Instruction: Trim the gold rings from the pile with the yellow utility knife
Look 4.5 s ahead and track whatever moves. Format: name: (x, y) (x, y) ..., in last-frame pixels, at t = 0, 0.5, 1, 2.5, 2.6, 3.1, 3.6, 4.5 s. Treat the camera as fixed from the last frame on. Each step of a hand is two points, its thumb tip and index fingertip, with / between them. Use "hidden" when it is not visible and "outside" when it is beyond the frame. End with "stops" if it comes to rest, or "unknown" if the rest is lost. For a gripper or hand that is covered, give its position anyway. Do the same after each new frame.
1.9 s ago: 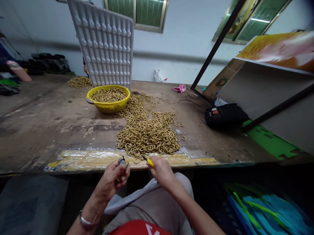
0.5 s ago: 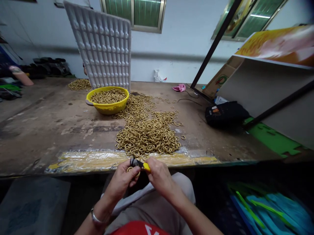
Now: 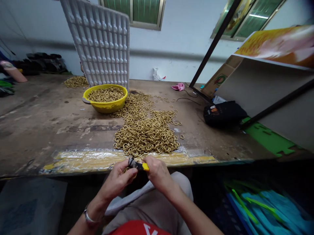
yellow utility knife: (146, 167) (145, 159) (150, 169) (141, 154) (148, 155) (157, 171) (150, 170) (143, 148)
small bunch of gold rings: (127, 170) (118, 180) (129, 169) hidden hidden hidden hidden hidden
gold ring: hidden hidden hidden hidden (141, 160) (144, 166) (141, 163) hidden
left hand: (138, 170)/(136, 175) (125, 165)/(125, 172) (140, 166)/(138, 166) (142, 193)/(141, 197) (138, 180)/(139, 181) (141, 170)/(143, 171) (144, 167)/(143, 170) (127, 164)/(129, 166)
right hand: (150, 164)/(144, 164) (145, 159)/(144, 161) (139, 159)/(143, 162) (139, 155)/(139, 158) (140, 155)/(141, 160) (145, 160)/(149, 166) (151, 172)/(149, 174) (145, 149)/(143, 149)

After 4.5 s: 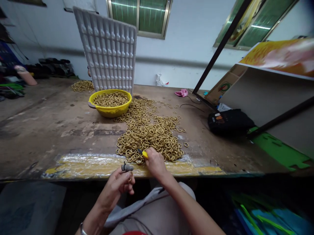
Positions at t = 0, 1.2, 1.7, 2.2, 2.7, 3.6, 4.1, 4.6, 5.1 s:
yellow utility knife: (146, 155) (151, 175) (162, 162) (147, 156) (152, 175) (159, 164) (145, 158) (153, 156) (156, 161)
gold ring: hidden (144, 170) (141, 181) hidden hidden hidden hidden hidden hidden
gold ring: hidden hidden hidden (139, 161) (140, 164) (137, 178) hidden hidden hidden
left hand: (131, 172)/(132, 174) (146, 171)/(143, 177) (142, 179)/(137, 185) (127, 170)/(130, 173) (141, 167)/(141, 170) (138, 177)/(137, 178) (125, 169)/(125, 173) (139, 160)/(139, 161) (141, 163)/(140, 165)
right hand: (148, 156)/(146, 156) (153, 176)/(148, 176) (163, 163)/(160, 165) (149, 157)/(147, 158) (142, 164)/(144, 165) (160, 165)/(156, 166) (147, 159)/(144, 159) (141, 158)/(145, 163) (144, 163)/(145, 165)

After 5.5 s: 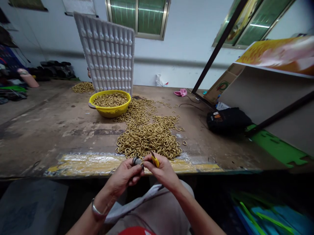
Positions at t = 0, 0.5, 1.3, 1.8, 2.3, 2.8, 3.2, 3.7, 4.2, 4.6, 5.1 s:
yellow utility knife: (156, 162) (157, 166) (149, 168) (155, 169) (156, 166) (159, 173) (156, 178) (149, 173) (159, 156) (144, 160) (146, 166)
small bunch of gold rings: hidden hidden hidden hidden (130, 175) (130, 175) (131, 174) (131, 173) (124, 181) hidden hidden
gold ring: (142, 165) (145, 169) (142, 165) (141, 169) (143, 172) (145, 168) (146, 169) (143, 167) (138, 178) hidden hidden
left hand: (143, 165)/(141, 168) (145, 170)/(144, 173) (141, 167)/(140, 172) (138, 170)/(140, 176) (144, 174)/(142, 169) (145, 171)/(145, 171) (147, 175)/(148, 177) (145, 170)/(142, 173) (137, 179)/(134, 183) (128, 172)/(126, 176) (134, 171)/(136, 171)
right hand: (144, 163)/(144, 165) (144, 161)/(146, 165) (154, 168)/(148, 167) (142, 163)/(141, 166) (146, 173)/(144, 173) (148, 163)/(148, 166) (150, 166)/(148, 167) (155, 174)/(146, 171) (158, 157)/(156, 159) (147, 159)/(144, 160) (138, 167)/(135, 165)

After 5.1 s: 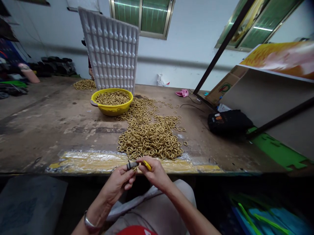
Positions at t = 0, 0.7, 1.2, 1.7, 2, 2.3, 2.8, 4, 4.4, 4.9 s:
yellow utility knife: (148, 166) (148, 170) (146, 166) (146, 160) (153, 152) (152, 157) (148, 167) (150, 165) (153, 166) (147, 169)
small bunch of gold rings: hidden hidden hidden (120, 183) (124, 179) (132, 173) hidden (124, 171) (127, 169) (130, 170)
gold ring: hidden hidden hidden hidden (147, 158) (141, 160) (140, 162) hidden hidden hidden
left hand: (136, 170)/(138, 171) (140, 169)/(140, 173) (139, 178)/(136, 182) (126, 168)/(127, 171) (131, 164)/(130, 169) (139, 158)/(139, 163) (142, 163)/(141, 167) (134, 167)/(134, 168) (139, 165)/(138, 168) (141, 165)/(140, 169)
right hand: (141, 166)/(137, 165) (146, 170)/(140, 169) (154, 167)/(148, 166) (150, 161)/(146, 161) (147, 152)/(150, 158) (143, 157)/(146, 163) (151, 169)/(144, 164) (139, 156)/(143, 161) (142, 159)/(145, 167) (152, 172)/(148, 173)

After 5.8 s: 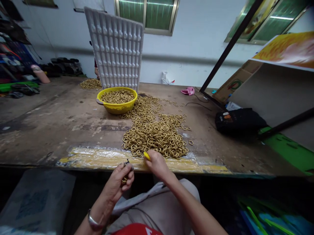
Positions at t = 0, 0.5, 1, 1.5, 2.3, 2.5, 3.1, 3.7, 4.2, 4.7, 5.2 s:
yellow utility knife: (147, 156) (155, 167) (149, 167) (150, 157) (157, 168) (153, 166) (151, 163) (152, 161) (157, 167) (150, 168) (157, 157)
small bunch of gold rings: (125, 180) (133, 169) (136, 177) (138, 184) hidden hidden hidden hidden hidden hidden hidden
left hand: (132, 165)/(130, 172) (143, 166)/(143, 166) (144, 164)/(143, 168) (139, 190)/(139, 187) (143, 165)/(147, 164) (143, 165)/(143, 169) (141, 167)/(138, 176) (134, 162)/(136, 167) (145, 165)/(144, 162) (145, 163)/(143, 167) (142, 168)/(141, 174)
right hand: (147, 157)/(147, 160) (143, 156)/(147, 162) (153, 168)/(150, 168) (152, 158)/(151, 159) (146, 160)/(146, 163) (149, 165)/(146, 168) (158, 162)/(153, 161) (155, 161)/(152, 160) (146, 156)/(150, 160) (154, 170)/(150, 170) (160, 159)/(157, 159)

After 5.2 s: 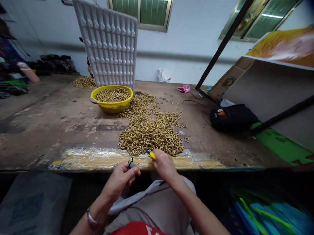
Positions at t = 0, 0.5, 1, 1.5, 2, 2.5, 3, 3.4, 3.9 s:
yellow utility knife: (154, 156) (149, 159) (152, 161) (157, 163) (149, 168) (161, 157) (154, 155) (153, 154) (149, 157)
gold ring: hidden (141, 164) (141, 165) (145, 167) (142, 164) (145, 176) hidden hidden hidden
left hand: (139, 168)/(137, 174) (135, 161)/(135, 165) (141, 164)/(141, 168) (146, 168)/(144, 173) (144, 166)/(143, 170) (144, 175)/(139, 184) (133, 164)/(134, 169) (141, 163)/(139, 166) (141, 161)/(137, 167)
right hand: (156, 158)/(154, 158) (143, 159)/(149, 166) (141, 162)/(143, 168) (146, 159)/(148, 165) (153, 170)/(148, 169) (161, 159)/(158, 160) (155, 153)/(152, 154) (155, 154)/(153, 154) (153, 158)/(149, 157)

